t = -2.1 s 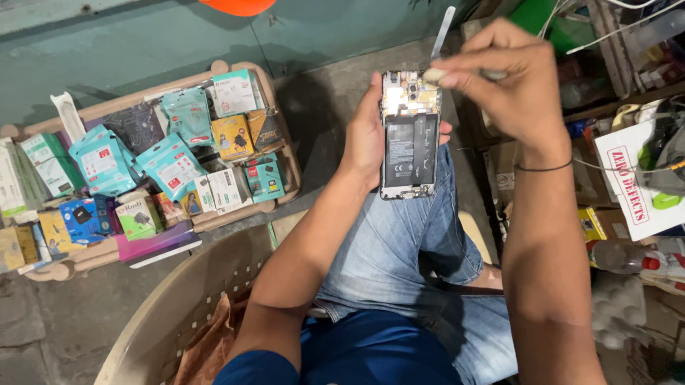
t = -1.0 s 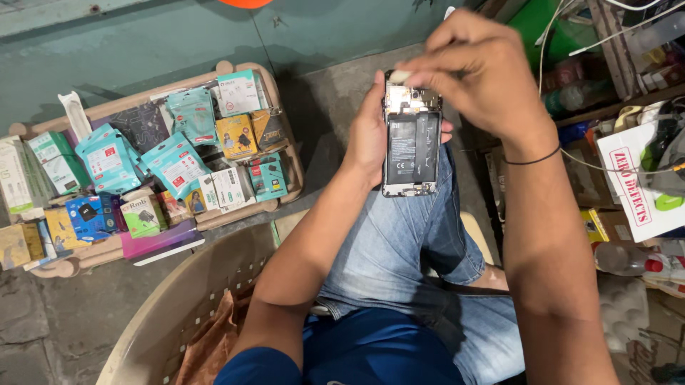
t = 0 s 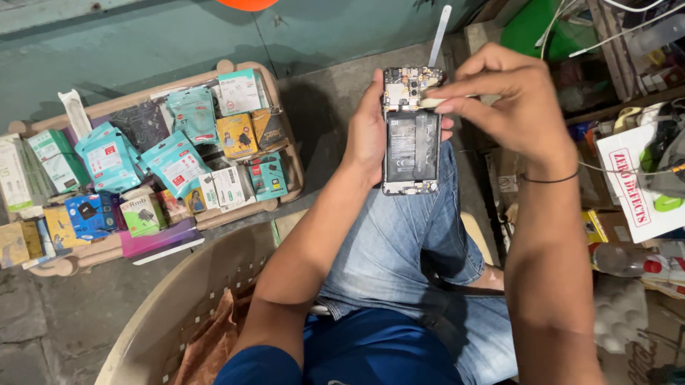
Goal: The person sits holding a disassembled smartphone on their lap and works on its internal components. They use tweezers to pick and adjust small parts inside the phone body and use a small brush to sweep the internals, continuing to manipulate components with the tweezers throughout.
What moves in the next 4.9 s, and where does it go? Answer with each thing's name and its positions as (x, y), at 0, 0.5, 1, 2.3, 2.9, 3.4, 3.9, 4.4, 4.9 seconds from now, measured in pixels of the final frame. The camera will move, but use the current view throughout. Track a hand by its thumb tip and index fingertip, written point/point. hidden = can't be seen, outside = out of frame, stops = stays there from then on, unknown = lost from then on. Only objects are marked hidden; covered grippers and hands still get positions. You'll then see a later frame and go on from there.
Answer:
white toothbrush: (462, 101) (475, 76) (468, 76) (481, 170) (420, 187) (405, 181) (400, 182) (401, 179) (415, 180)
metal tweezers: (436, 50) (433, 51) (433, 48) (427, 47) (409, 49) stops
left hand: (374, 73)/(435, 84) (374, 72)/(432, 86) (371, 71)/(431, 84) (366, 78)/(434, 71) (355, 92)/(414, 67) (357, 94)/(410, 69) stops
right hand: (443, 111)/(436, 90) (443, 86)/(444, 62) (437, 89)/(437, 65) (507, 158)/(497, 152) (406, 176)/(413, 142) (398, 173)/(397, 124) (402, 177)/(388, 131) (401, 175)/(381, 129) (397, 168)/(415, 115)

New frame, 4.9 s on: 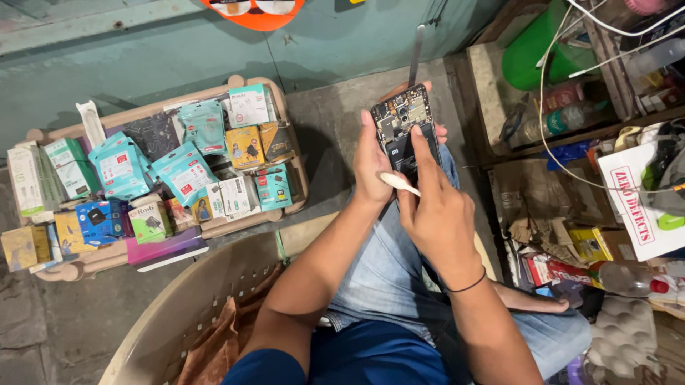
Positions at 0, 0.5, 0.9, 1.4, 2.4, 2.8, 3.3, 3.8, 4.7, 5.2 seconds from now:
opened black smartphone: (410, 140) (406, 137) (405, 137) (401, 140) (415, 147) (421, 147) (422, 147) (424, 147) (422, 153) (423, 156)
white toothbrush: (417, 192) (422, 184) (423, 181) (427, 174) (432, 156) (433, 151) (436, 155) (461, 151) (448, 176) (452, 185)
metal tweezers: (414, 68) (410, 66) (410, 65) (405, 65) (425, 68) (434, 67) (436, 67) (439, 67) (444, 75) (451, 82)
left hand: (362, 109)/(411, 84) (358, 108)/(408, 84) (359, 107)/(409, 83) (356, 106)/(414, 86) (372, 108)/(417, 92) (380, 107)/(422, 90) (381, 106)/(427, 88) (381, 106)/(427, 89) (378, 111)/(430, 94) (379, 114)/(436, 101)
right hand: (401, 181)/(419, 130) (402, 176)/(437, 117) (400, 173)/(433, 112) (395, 174)/(425, 110) (428, 122)/(408, 103) (433, 119)/(411, 104) (413, 117)/(413, 110) (424, 110)/(429, 106) (439, 135)/(424, 115) (444, 137)/(423, 123)

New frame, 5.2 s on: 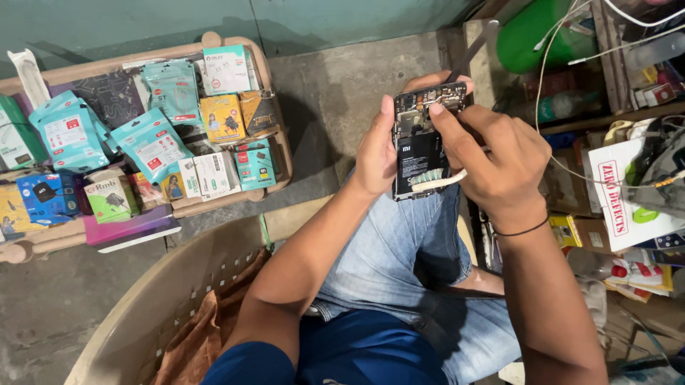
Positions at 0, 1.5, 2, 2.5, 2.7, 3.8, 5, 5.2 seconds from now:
white toothbrush: (457, 178) (460, 179) (479, 176) (535, 122) (533, 120) (530, 156) (507, 156) (523, 124)
right hand: (452, 125)/(433, 108) (445, 120)/(438, 105) (451, 118)/(458, 103) (455, 99)/(462, 86) (453, 96)/(462, 86) (469, 117)/(470, 106) (483, 120)/(472, 104) (479, 102)/(474, 94)

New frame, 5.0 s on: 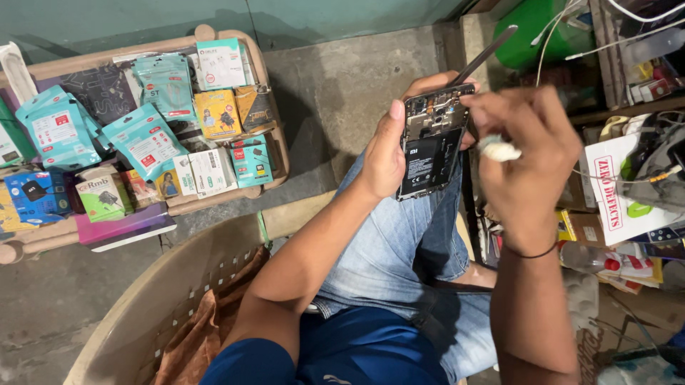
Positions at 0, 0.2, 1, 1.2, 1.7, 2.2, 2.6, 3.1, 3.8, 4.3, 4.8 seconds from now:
white toothbrush: (508, 153) (525, 121) (527, 95) (526, 93) (550, 103) (483, 186) (476, 185) (461, 182) (494, 166) (485, 183) (488, 181)
right hand: (485, 116)/(473, 100) (481, 98)/(476, 90) (486, 92)/(477, 80) (489, 91)/(475, 78) (491, 84)/(498, 82) (464, 122)/(459, 104) (468, 124)/(458, 104) (471, 127)/(461, 96) (472, 107)/(482, 104) (468, 108)/(483, 117) (464, 110)/(468, 102)

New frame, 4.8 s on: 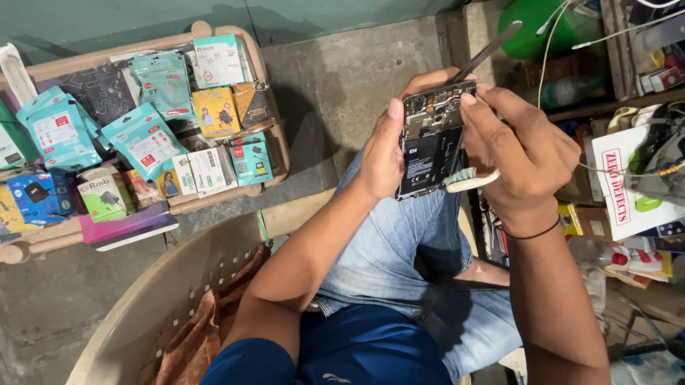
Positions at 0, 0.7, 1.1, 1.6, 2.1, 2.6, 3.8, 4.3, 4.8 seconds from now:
white toothbrush: (489, 179) (499, 188) (517, 178) (531, 168) (524, 173) (476, 198) (450, 187) stops
right hand: (465, 106)/(468, 97) (467, 118)/(472, 108) (467, 128)/(468, 114) (476, 125)/(471, 118) (472, 127)/(470, 118) (456, 135)/(458, 119) (463, 131)/(452, 101) stops

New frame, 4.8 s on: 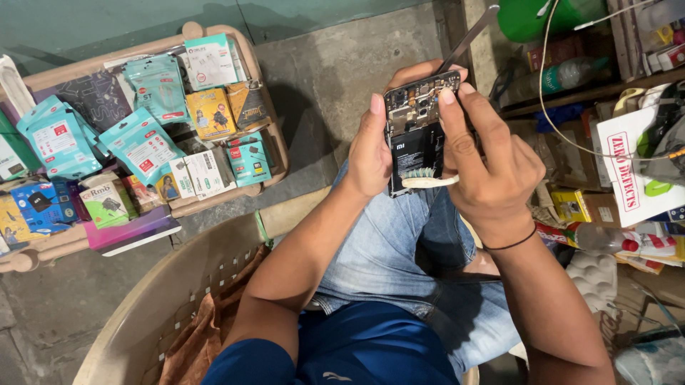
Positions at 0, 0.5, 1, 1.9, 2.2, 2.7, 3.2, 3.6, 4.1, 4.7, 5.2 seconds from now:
opened black smartphone: (423, 134) (421, 136) (422, 134) (427, 148) (433, 156) (436, 161) (436, 164) (442, 165) (443, 163) (444, 168) (439, 159)
white toothbrush: (449, 181) (449, 183) (449, 181) (529, 147) (532, 164) (534, 175) (530, 177) (540, 172) (542, 192) (541, 205) (536, 167)
metal tweezers: (459, 50) (457, 52) (458, 51) (440, 61) (446, 71) (447, 88) (444, 93) (451, 90) (454, 103) (460, 121) (451, 89)
left hand: (372, 93)/(434, 72) (370, 93)/(432, 72) (371, 94)/(433, 72) (410, 105)/(437, 85) (445, 127)/(446, 110) (451, 131)/(442, 124) (451, 131)/(442, 126) (454, 130)/(446, 125) (458, 148)/(447, 130) (459, 159)/(447, 142) (454, 131)/(445, 117)
right hand: (463, 123)/(445, 91) (449, 122)/(443, 93) (448, 120)/(445, 91) (454, 128)/(471, 126) (458, 143)/(477, 141) (461, 147)/(482, 146) (460, 149)/(481, 153) (465, 149)/(490, 147) (468, 159)/(490, 163) (465, 171)/(491, 172) (466, 143)/(492, 134)

